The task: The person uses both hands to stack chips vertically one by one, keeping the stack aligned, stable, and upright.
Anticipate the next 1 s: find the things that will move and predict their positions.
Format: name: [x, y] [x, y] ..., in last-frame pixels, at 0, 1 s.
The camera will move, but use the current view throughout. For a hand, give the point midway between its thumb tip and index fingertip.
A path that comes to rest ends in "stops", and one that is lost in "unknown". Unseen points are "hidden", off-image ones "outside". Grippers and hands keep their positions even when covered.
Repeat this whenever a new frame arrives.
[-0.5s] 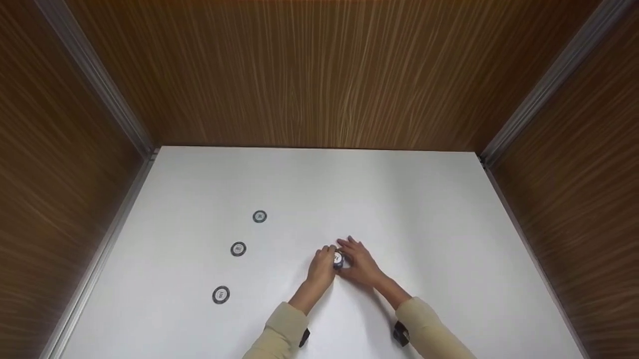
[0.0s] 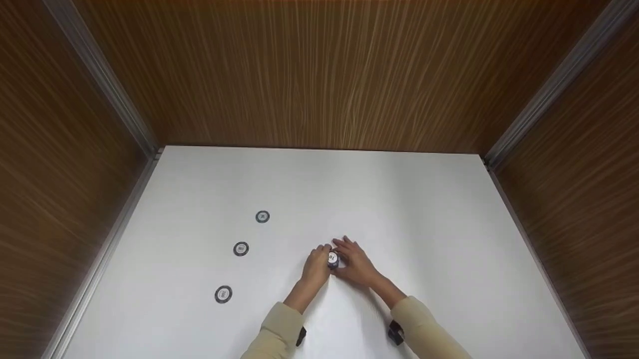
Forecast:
left hand: [336, 256] [323, 255]

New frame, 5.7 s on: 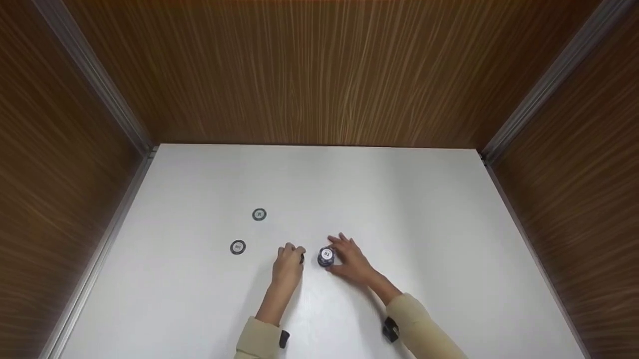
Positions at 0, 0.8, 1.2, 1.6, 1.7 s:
left hand: [309, 255] [325, 251] [329, 251] stops

